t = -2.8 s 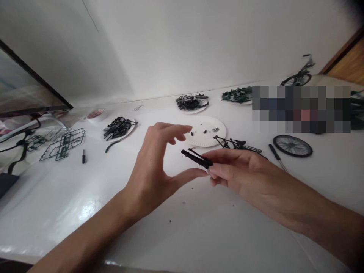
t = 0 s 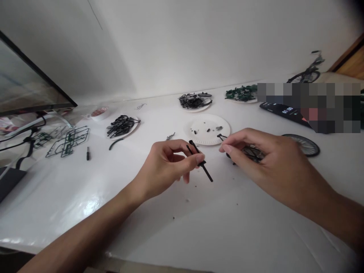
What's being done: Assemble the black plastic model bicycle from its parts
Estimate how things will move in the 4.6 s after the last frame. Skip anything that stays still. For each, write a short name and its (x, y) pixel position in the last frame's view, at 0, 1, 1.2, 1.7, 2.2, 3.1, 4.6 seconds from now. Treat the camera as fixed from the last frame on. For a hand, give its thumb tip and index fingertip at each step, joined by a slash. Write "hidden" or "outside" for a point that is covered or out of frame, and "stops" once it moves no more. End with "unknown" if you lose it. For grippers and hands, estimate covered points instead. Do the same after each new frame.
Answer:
black model bicycle fork with curved fender: (200, 160) (191, 154) (192, 152) (200, 150) stops
left hand: (206, 155)/(200, 162) (193, 147)/(190, 155) (194, 145)/(191, 156) (201, 142)/(197, 154) (200, 141)/(196, 152) stops
right hand: (226, 148)/(224, 150) (209, 157)/(206, 159) (208, 153)/(209, 152) (211, 150)/(213, 147) (209, 147)/(211, 150) (211, 147)/(207, 147) (210, 143)/(211, 144)

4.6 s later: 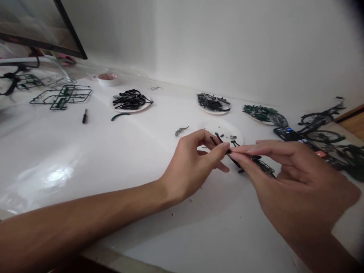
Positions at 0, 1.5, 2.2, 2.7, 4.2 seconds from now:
black model bicycle fork with curved fender: (227, 151) (254, 154) (260, 155) (262, 157) (255, 158)
left hand: (234, 143)/(224, 152) (251, 156)/(253, 148) (253, 156)/(253, 151) (254, 163)/(257, 153) (251, 164)/(255, 160)
right hand: (242, 148)/(245, 149) (264, 160)/(283, 152) (266, 163)/(294, 158) (273, 162)/(288, 167) (268, 164)/(272, 169)

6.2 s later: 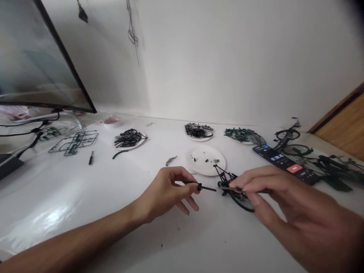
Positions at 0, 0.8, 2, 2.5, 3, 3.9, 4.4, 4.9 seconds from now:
black model bicycle fork with curved fender: (199, 187) (192, 168) (189, 164) (191, 166) (192, 167) (197, 173) (202, 175) (202, 176)
thin screwdriver with black handle: hidden (214, 185) (209, 192) (210, 190) (208, 191) (213, 190) (216, 195) (214, 191)
left hand: (202, 185)/(198, 187) (192, 173)/(188, 170) (188, 173)/(185, 168) (188, 177)/(187, 170) (186, 178)/(188, 171) (191, 185)/(192, 179) (194, 187)/(197, 181) (195, 187)/(199, 182)

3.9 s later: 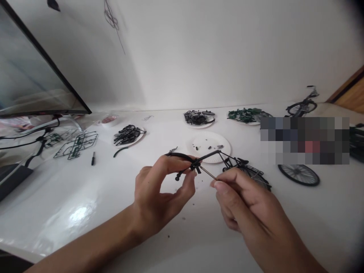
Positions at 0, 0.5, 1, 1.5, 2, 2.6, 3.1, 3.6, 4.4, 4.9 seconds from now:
black model bicycle fork with curved fender: (195, 163) (200, 164) (200, 165) (203, 168) (210, 169) (202, 183) (204, 185) (206, 185) (189, 181) (195, 171)
thin screwdriver with black handle: (215, 179) (218, 184) (214, 180) (215, 181) (235, 187) (228, 194) (219, 193) (224, 196) (217, 191) (228, 181)
left hand: (190, 176)/(188, 170) (193, 178)/(193, 172) (194, 178)/(196, 173) (196, 180)/(199, 175) (198, 184)/(203, 174) (205, 190)/(210, 183) (202, 191)/(212, 180) (202, 194)/(213, 182) (199, 187)/(203, 187) (199, 178)/(201, 171)
right hand: (217, 180)/(214, 194) (214, 182)/(217, 201) (217, 180)/(209, 202) (217, 179)/(207, 193) (213, 175)/(209, 190) (215, 188)/(207, 176) (217, 181)/(210, 181) (216, 183)/(211, 186) (215, 188)/(209, 172) (229, 174)/(227, 183)

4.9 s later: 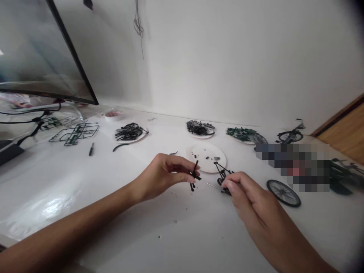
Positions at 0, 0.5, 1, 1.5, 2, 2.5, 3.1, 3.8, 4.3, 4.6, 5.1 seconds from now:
black model bicycle fork with curved fender: (194, 174) (217, 161) (212, 170) (215, 176) (217, 179) (217, 178) (218, 180) (222, 184) (223, 185) (219, 184) (219, 184)
thin screwdriver with black handle: (222, 189) (218, 187) (233, 181) (235, 185) (233, 188) (232, 189) (230, 189) (234, 194) (233, 194) (227, 192) (229, 191)
left hand: (197, 182)/(199, 175) (218, 168)/(218, 161) (216, 174)/(214, 171) (217, 181)/(214, 175) (219, 184)/(217, 178) (219, 183)/(217, 177) (220, 184)/(218, 180) (226, 188)/(224, 185) (228, 189)/(224, 186) (226, 188)/(221, 183) (226, 190)/(223, 184)
right hand: (224, 182)/(220, 191) (226, 189)/(215, 190) (232, 179)/(222, 178) (233, 184)/(230, 192) (232, 190)/(230, 197) (233, 190)/(229, 196) (232, 189)/(232, 203) (236, 188)/(232, 208) (236, 195)/(229, 207) (230, 196)/(228, 208) (232, 194)/(228, 207)

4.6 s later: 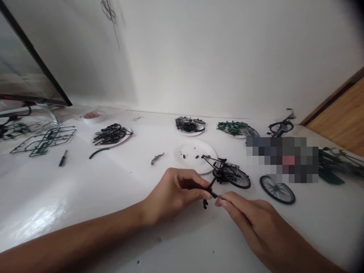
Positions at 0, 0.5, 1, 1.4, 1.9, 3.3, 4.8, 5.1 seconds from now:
black model bicycle fork with curved fender: (209, 190) (209, 190) (210, 192) (214, 197) (214, 196) (215, 194) (217, 200) (213, 194)
thin screwdriver with black handle: (219, 197) (221, 197) (222, 200) (223, 206) (220, 201) (230, 205) (232, 212) (226, 201)
left hand: (216, 194)/(211, 188) (216, 197)/(213, 190) (217, 199)/(213, 192) (221, 202)/(215, 197) (221, 202)/(213, 194) (222, 202)/(214, 197) (221, 207)/(218, 202) (216, 189)/(215, 191)
right hand: (221, 203)/(220, 216) (223, 200)/(220, 215) (222, 200)/(222, 219) (224, 200)/(230, 226) (226, 208)/(220, 212) (228, 195)/(220, 174) (227, 194)/(211, 190) (232, 193)/(219, 176)

